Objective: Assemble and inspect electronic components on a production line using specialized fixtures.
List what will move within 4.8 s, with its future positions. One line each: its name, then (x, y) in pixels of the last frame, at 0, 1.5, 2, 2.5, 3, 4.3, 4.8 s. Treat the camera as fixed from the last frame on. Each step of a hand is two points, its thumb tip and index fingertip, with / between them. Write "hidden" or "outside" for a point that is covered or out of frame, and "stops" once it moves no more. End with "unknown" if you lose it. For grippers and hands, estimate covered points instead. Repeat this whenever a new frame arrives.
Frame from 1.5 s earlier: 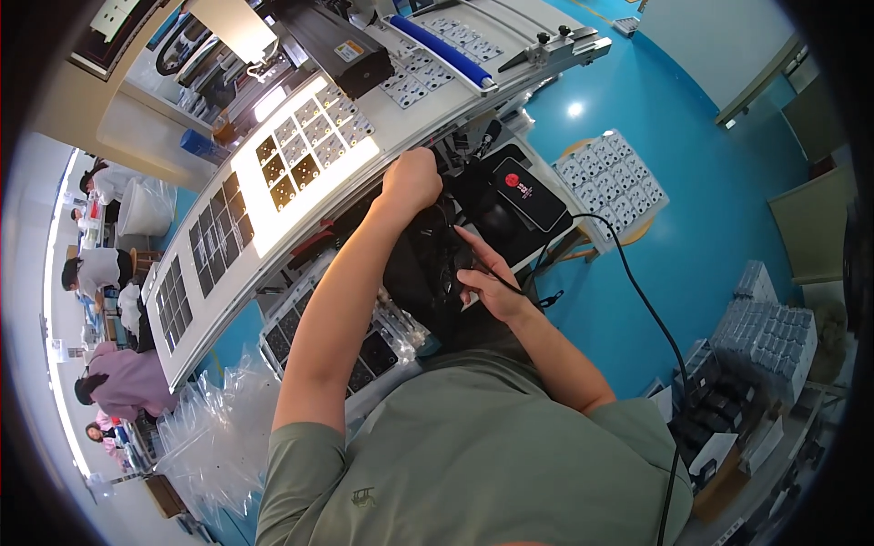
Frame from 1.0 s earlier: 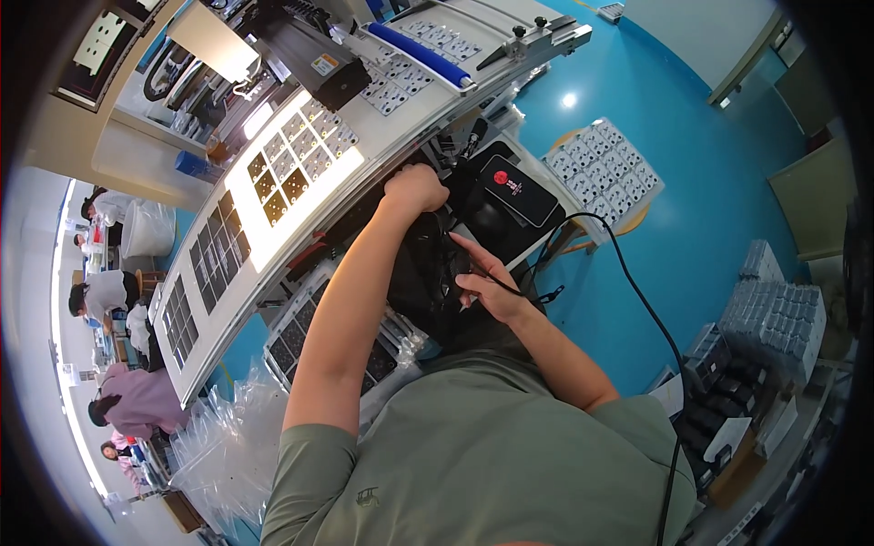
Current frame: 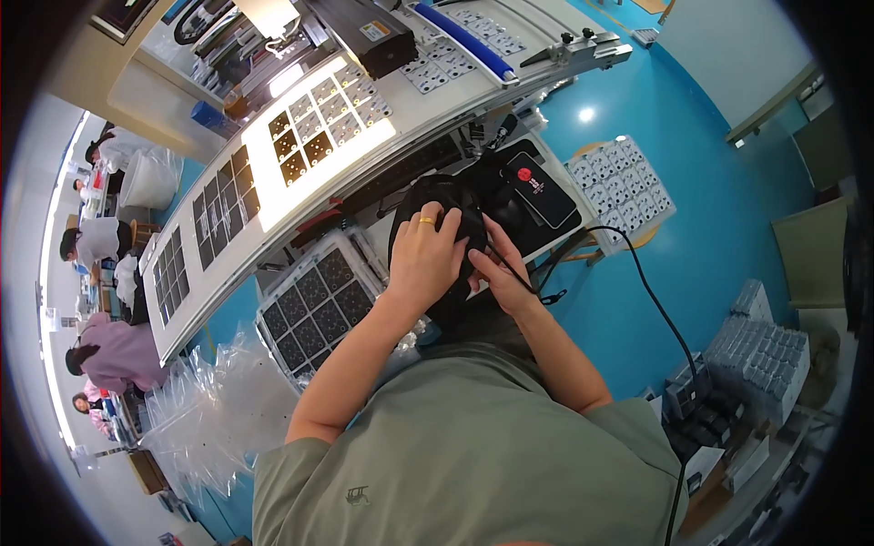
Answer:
black fabric waist bag: (437, 232) (434, 237) (447, 234) (472, 255) (479, 255) (445, 273) (450, 269)
left hand: (464, 241)/(460, 215) (462, 291)/(460, 282) (451, 298)/(456, 281) (457, 303)/(431, 273) (441, 294)/(429, 282) (445, 355)/(439, 346) (445, 312)/(455, 301)
right hand: (474, 256)/(479, 214) (481, 193)/(475, 182) (505, 214)/(488, 178) (539, 258)/(530, 215) (543, 239)/(542, 223) (504, 293)/(502, 305) (507, 304)/(517, 308)

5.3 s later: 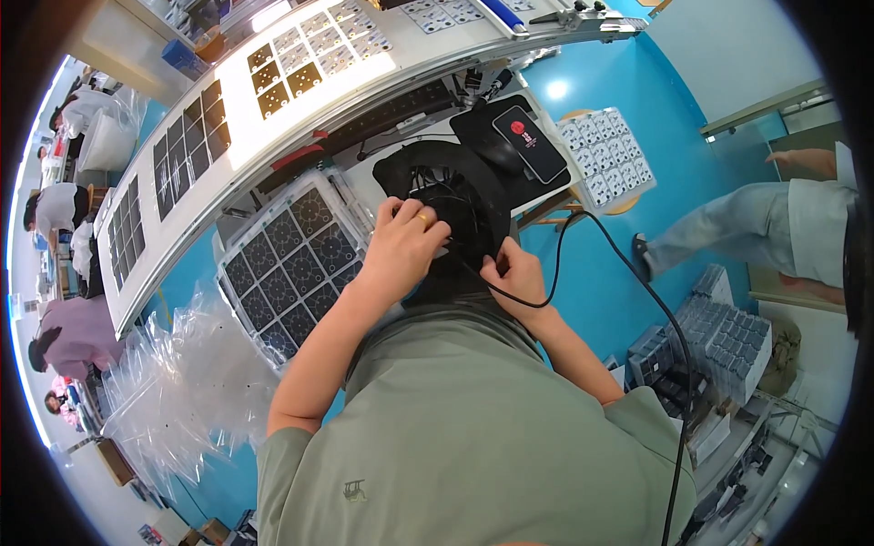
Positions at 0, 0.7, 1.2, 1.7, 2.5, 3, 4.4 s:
black fabric waist bag: (448, 205) (444, 201) (438, 203) (433, 207) (433, 208) (432, 217) (428, 192)
left hand: (441, 242)/(442, 237) (448, 229)/(414, 200) (431, 207)/(416, 193) (431, 193)/(414, 180) (389, 174)/(398, 158) (403, 173)/(391, 175) (378, 155)/(379, 151)
right hand: (493, 258)/(504, 264) (495, 208)/(510, 187) (479, 181)/(483, 175) (454, 198)/(452, 193) (438, 210)/(450, 193) (417, 196)/(435, 175) (440, 177)/(439, 171)

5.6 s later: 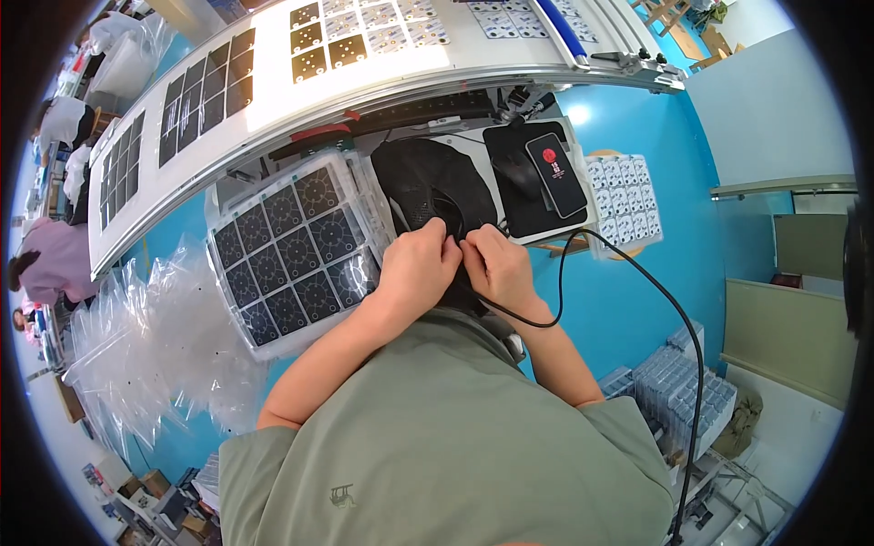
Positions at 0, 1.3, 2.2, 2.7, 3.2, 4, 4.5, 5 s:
black fabric waist bag: (437, 202) (432, 203) (437, 213) (444, 233) (448, 190) (441, 181) (443, 183) (446, 189)
left hand: (454, 238)/(439, 246) (463, 243)/(442, 253) (446, 235)/(446, 233) (448, 202)/(454, 198) (425, 168)/(431, 165) (466, 229)/(478, 228) (470, 225)/(479, 227) (456, 198)/(468, 189)
right hand: (468, 244)/(474, 245) (476, 233)/(477, 230) (471, 209)/(472, 208) (475, 199)/(474, 197) (501, 241)/(502, 240) (489, 238)/(496, 236) (498, 260)/(502, 257) (487, 270)/(498, 262)

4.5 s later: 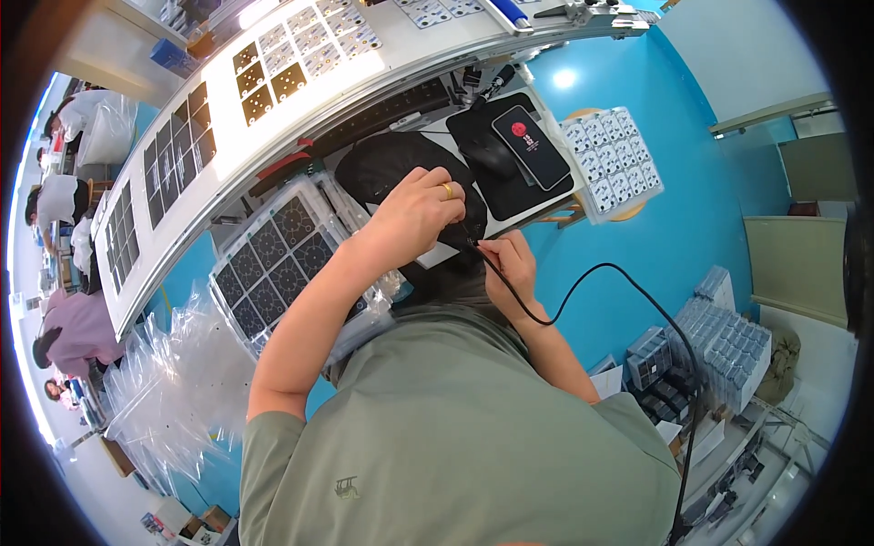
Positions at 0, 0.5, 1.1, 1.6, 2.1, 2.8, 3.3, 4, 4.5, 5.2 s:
black fabric waist bag: (412, 184) (420, 188) (412, 204) (426, 224) (402, 210) hidden outside (282, 238) (259, 247) (373, 166)
left hand: (446, 220)/(455, 220) (419, 198)/(428, 187) (416, 262)/(415, 242) (395, 195)/(436, 192) (344, 227)/(400, 190) unknown
right hand: (486, 248)/(488, 245) (479, 259)/(489, 249) (472, 264)/(481, 271) (467, 308)/(481, 305) (497, 265)/(506, 247) (775, 115)/outside (626, 418)/(535, 55) (481, 395)/(385, 226) (423, 308)/(364, 215) (568, 234)/(501, 151)

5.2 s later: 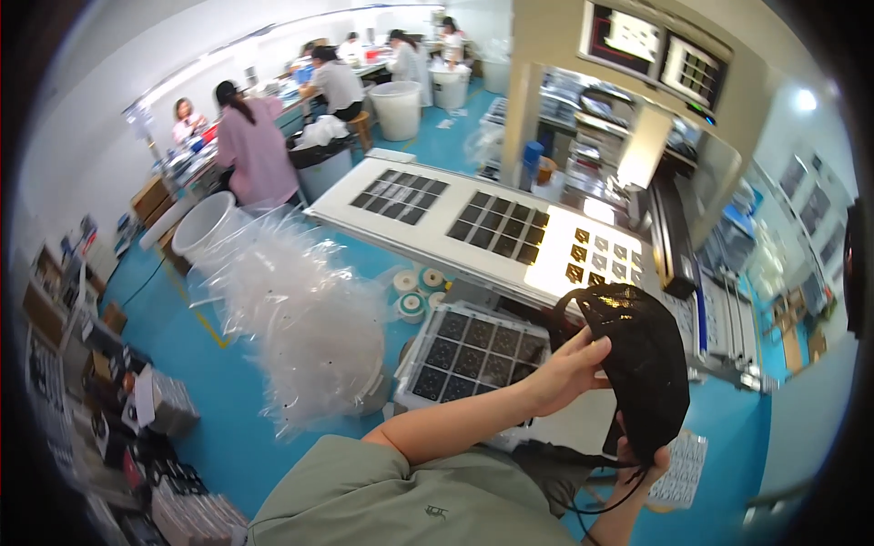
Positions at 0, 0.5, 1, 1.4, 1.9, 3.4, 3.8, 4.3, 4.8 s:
black fabric waist bag: (642, 362) (648, 484) (680, 540) (673, 462) (592, 416) (580, 394) stops
left hand: (607, 335)/(627, 317) (649, 453)/(653, 466) (663, 491)/(661, 487) (658, 424)/(678, 434) (581, 404)/(594, 412) (528, 458)/(536, 453) (530, 411)/(532, 412) (523, 433)/(533, 405) (527, 431)/(535, 399)
right hand: (667, 447)/(656, 402) outside/(650, 516) outside outside/(670, 507) (609, 461)/(602, 437) (636, 459)/(648, 447) (619, 406)/(632, 392) (613, 421)/(626, 402) (617, 413)/(628, 399)

